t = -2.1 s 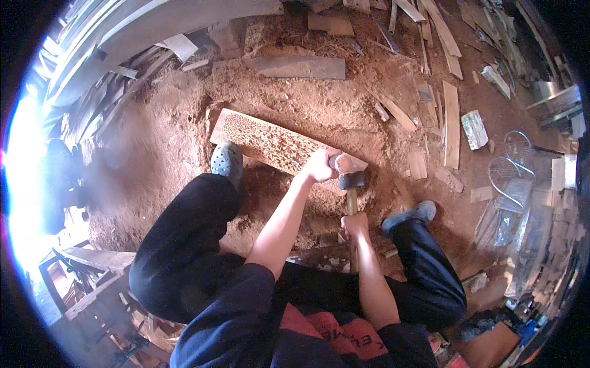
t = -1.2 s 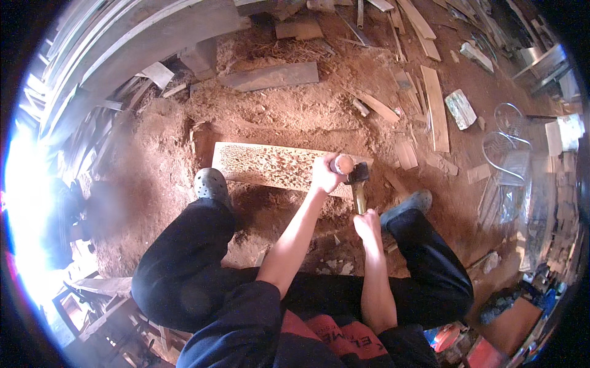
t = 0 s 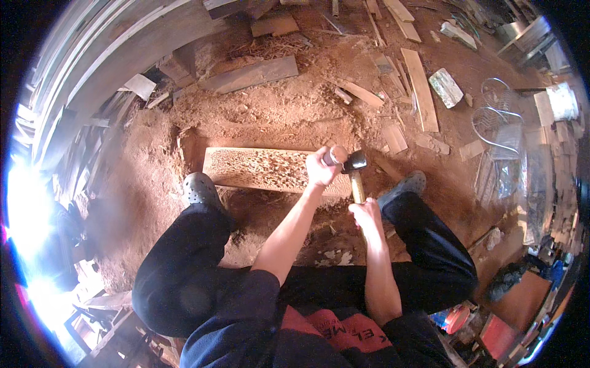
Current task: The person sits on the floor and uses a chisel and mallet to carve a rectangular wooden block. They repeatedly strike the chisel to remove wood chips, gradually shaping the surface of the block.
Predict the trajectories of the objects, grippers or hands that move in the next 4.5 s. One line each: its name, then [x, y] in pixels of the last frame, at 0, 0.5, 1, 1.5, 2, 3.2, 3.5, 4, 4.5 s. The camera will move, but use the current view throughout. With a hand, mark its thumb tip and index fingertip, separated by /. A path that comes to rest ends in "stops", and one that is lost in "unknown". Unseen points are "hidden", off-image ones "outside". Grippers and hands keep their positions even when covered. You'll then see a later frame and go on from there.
wooden-handled chisel: [329, 158] [334, 152] [329, 156] [340, 152] [317, 153] [336, 154] [325, 162] [337, 177] [289, 148]
metal-headed mallet with yellow handle: [357, 184] [345, 186] [340, 190] [339, 191] [340, 189] [341, 187] [341, 186] [345, 197] [334, 184]
left hand: [340, 163]/[331, 159] [346, 164]/[340, 152] [338, 171]/[336, 160] [359, 170]/[351, 158] [336, 168]/[325, 163] [343, 158]/[337, 149] [337, 167]/[333, 161] [354, 192]/[347, 188] [306, 149]/[298, 133]
right hand: [353, 207]/[356, 211] [344, 205]/[347, 208] [340, 209]/[341, 214] [336, 208]/[341, 211] [340, 206]/[346, 207] [338, 204]/[342, 204] [339, 204]/[341, 205] [342, 197]/[346, 199] [334, 203]/[338, 202]

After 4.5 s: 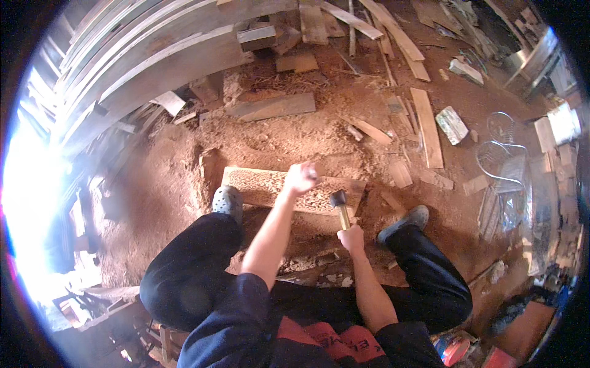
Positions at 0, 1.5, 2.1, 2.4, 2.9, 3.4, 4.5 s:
wooden-handled chisel: [307, 178] [310, 190] [310, 185] [310, 186] [308, 184] [307, 182] [301, 185]
metal-headed mallet with yellow handle: [344, 215] [359, 212] [346, 215] [348, 217] [381, 211] [346, 203] [352, 214]
left hand: [321, 180]/[316, 165] [323, 196]/[323, 187] [323, 187]/[319, 180] [325, 187]/[321, 183] [326, 186]/[322, 180] [321, 184]/[321, 179] [329, 199]/[324, 190]
right hand: [342, 233]/[346, 233] [346, 233]/[348, 236] [341, 234]/[344, 238] [343, 235]/[344, 239] [364, 231]/[370, 227] [343, 226]/[346, 226] [348, 230]/[353, 232]

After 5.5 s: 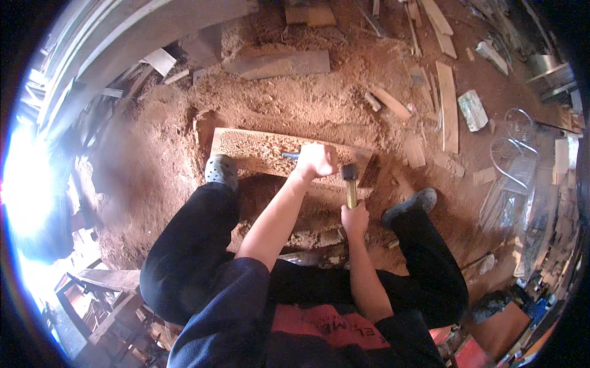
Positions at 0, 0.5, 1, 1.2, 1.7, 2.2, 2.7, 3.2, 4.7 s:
wooden-handled chisel: [302, 157] [295, 157] [296, 152] [295, 155] [298, 156] [299, 156] [297, 156] [297, 153] [288, 150]
left hand: [333, 166]/[328, 161] [324, 169]/[320, 165] [326, 164]/[323, 160] [326, 167]/[321, 162] [326, 166]/[324, 165] [329, 164]/[327, 162] [326, 165]/[322, 164] [325, 161]/[323, 159] [323, 155]/[319, 146]

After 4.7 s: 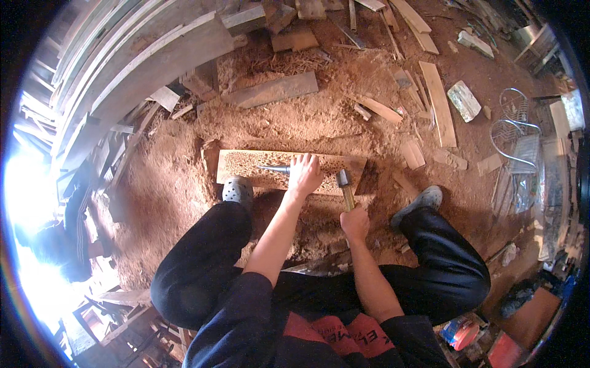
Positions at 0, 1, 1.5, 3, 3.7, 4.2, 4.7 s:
wooden-handled chisel: [289, 169] [293, 194] stops

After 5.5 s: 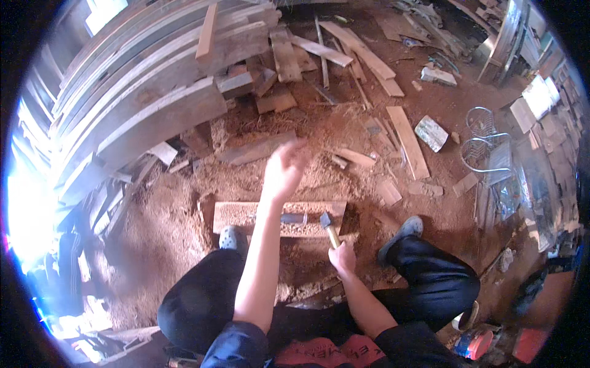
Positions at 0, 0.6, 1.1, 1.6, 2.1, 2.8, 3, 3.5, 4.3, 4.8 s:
wooden-handled chisel: [287, 218] [277, 216] [283, 205] [294, 209] [294, 201] [325, 221] [315, 222] [335, 218] [333, 216] [328, 221]
metal-headed mallet with yellow handle: [333, 236] [337, 233] [336, 233] [338, 233] [336, 231] [342, 241] [339, 241] [356, 244] [368, 227] [367, 237]
left hand: [305, 158]/[301, 143] [296, 223]/[299, 209] [304, 210]/[301, 193] [315, 214]/[309, 197] [315, 202]/[306, 200] [346, 222]/[340, 215] [335, 226]/[333, 218] [354, 227]/[352, 213] [348, 228]/[347, 218] [350, 227]/[349, 216]
right hand: [332, 249]/[341, 248] [335, 247]/[343, 244] [336, 245]/[343, 244] [337, 245]/[345, 245] [331, 240]/[344, 240] [328, 242]/[340, 243] [330, 243]/[344, 246] [344, 241]/[348, 243] [358, 245]/[363, 249] [356, 253]/[360, 254]

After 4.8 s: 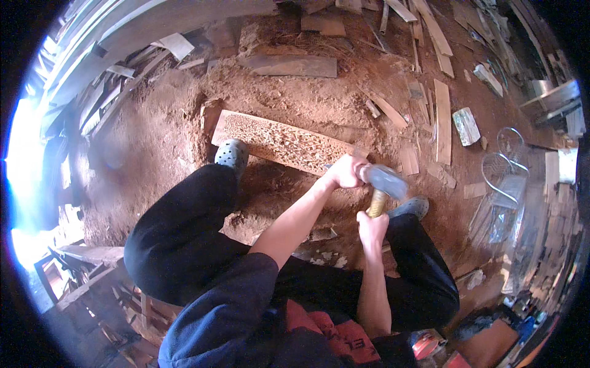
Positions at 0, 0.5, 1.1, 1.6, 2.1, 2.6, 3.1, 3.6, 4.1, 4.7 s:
wooden-handled chisel: [350, 171] [295, 145] [351, 169] [346, 176] [342, 182] [341, 180] [343, 178] [342, 174] [338, 173] [334, 167]
metal-headed mallet with yellow handle: [379, 202] [353, 189] [347, 199] [346, 199] [349, 200] [349, 199] [348, 199] [483, 254] [481, 242] [365, 189]
left hand: [364, 184]/[366, 172] [305, 148]/[301, 140] [363, 183]/[368, 169] [355, 187]/[358, 173] [353, 195]/[357, 181] [353, 193]/[356, 181] [355, 189]/[354, 178] [354, 184]/[356, 174] [347, 183]/[350, 172] [344, 179]/[349, 166]
right hand: [361, 215]/[366, 217] [345, 205]/[345, 209] [340, 208]/[345, 212] [335, 203]/[346, 207] [337, 200]/[347, 202] [337, 201]/[347, 204] [338, 201]/[345, 204] [482, 235]/[483, 242] [457, 225]/[466, 230] [356, 205]/[360, 208]

